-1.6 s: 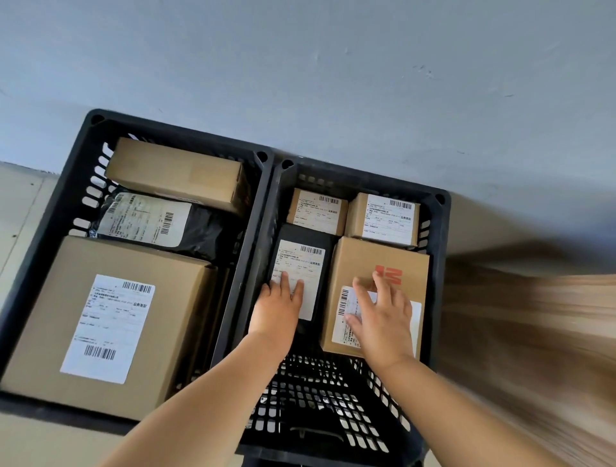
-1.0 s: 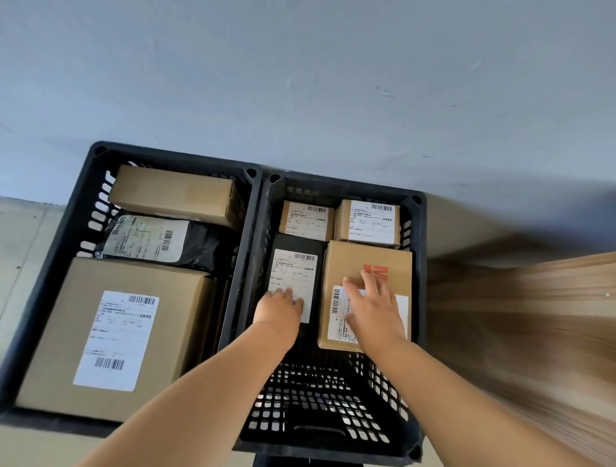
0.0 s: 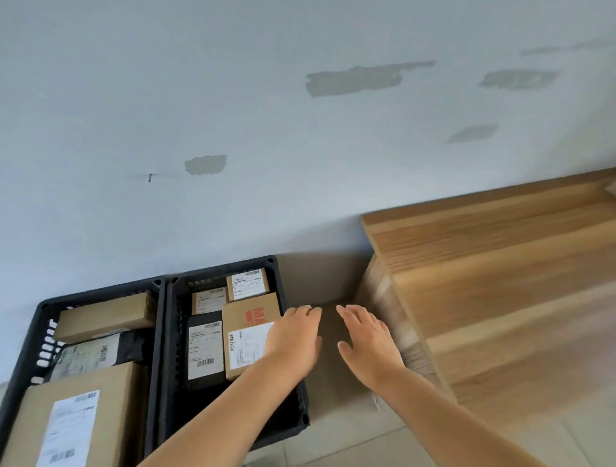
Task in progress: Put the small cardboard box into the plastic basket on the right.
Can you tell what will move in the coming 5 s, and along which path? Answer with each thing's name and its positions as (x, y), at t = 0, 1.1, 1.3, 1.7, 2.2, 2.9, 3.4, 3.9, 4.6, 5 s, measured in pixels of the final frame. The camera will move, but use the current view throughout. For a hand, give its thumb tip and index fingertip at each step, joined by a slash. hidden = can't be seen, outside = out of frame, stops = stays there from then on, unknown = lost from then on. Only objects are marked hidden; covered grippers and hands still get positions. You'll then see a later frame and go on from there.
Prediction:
left hand: (320, 329)/(320, 302) outside outside outside outside outside outside outside outside outside
right hand: (340, 336)/(336, 300) outside outside outside outside outside outside outside outside outside

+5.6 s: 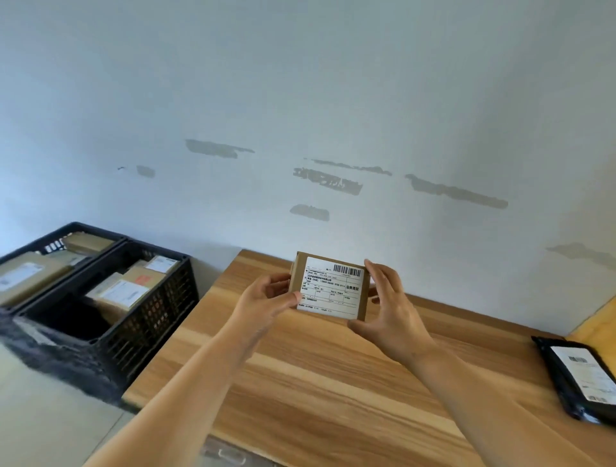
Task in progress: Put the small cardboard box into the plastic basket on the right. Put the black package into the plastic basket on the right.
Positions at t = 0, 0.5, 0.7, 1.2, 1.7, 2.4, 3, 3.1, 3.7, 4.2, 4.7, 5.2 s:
small cardboard box with white label: (330, 287) (183, 305) (65, 309) outside (9, 262) (74, 241) (109, 242) (115, 244) (128, 257) stops
left hand: (300, 298)/(293, 280) (137, 325)/(128, 303) (2, 330)/outside outside outside (27, 229)/(39, 228) (76, 235)/(86, 228) (82, 238)/(92, 231) (105, 261)/(119, 254) (104, 262)/(117, 263) (92, 253)/(106, 252) (96, 235)/(111, 236)
right hand: (344, 323)/(366, 257) (189, 344)/(201, 268) (62, 344)/(82, 269) outside outside/(24, 240) (60, 244)/(88, 225) (100, 244)/(121, 229) (108, 246)/(127, 231) (127, 258)/(138, 247) (124, 258)/(136, 253) (121, 249)/(135, 248) (109, 240)/(128, 235)

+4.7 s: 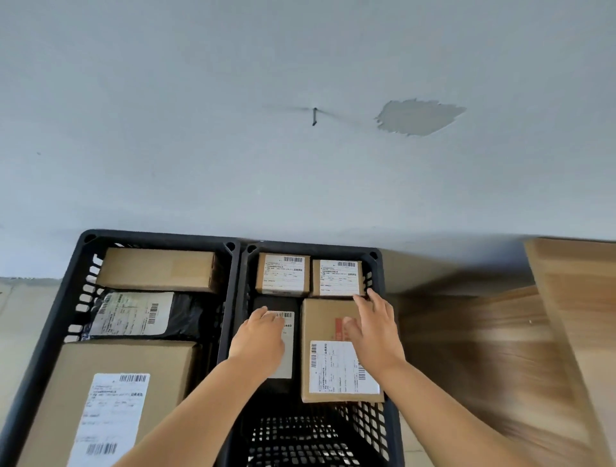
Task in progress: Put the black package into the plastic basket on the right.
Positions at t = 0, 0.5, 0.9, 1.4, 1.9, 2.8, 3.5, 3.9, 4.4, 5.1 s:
left hand: (276, 330)/(284, 309) (385, 360)/(391, 333) outside/(603, 417) outside outside outside outside outside outside outside
right hand: (349, 312)/(354, 291) (442, 370)/(451, 328) outside outside outside outside outside outside outside outside

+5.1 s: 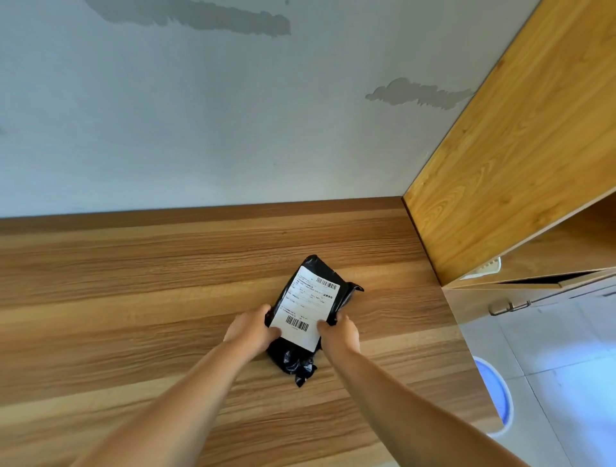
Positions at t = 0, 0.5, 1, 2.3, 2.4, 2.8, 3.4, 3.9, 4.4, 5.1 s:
black plastic package with white label: (307, 313) (275, 253) (213, 93) (79, 12) (31, 35) outside hidden hidden hidden outside
left hand: (279, 329)/(271, 308) (243, 280)/(231, 237) (79, 65)/(115, 87) outside outside outside unknown
right hand: (324, 322)/(326, 316) (296, 269)/(293, 244) (245, 108)/(217, 74) outside (1, 23)/outside outside unknown

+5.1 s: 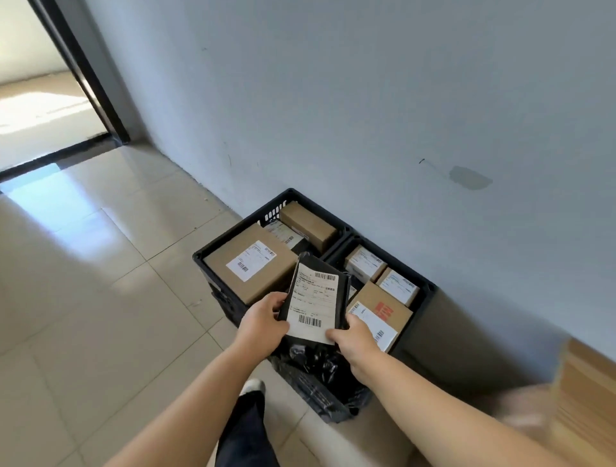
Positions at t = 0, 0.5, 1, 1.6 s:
black plastic package with white label: (315, 308) (321, 276) (340, 268) (337, 282)
left hand: (283, 322)/(288, 293) (304, 277)/(309, 262) (321, 280)/(334, 266) (319, 292)/(345, 274)
right hand: (328, 335)/(329, 318) (319, 294)/(343, 281) (326, 292)/(341, 277) (334, 310)/(358, 286)

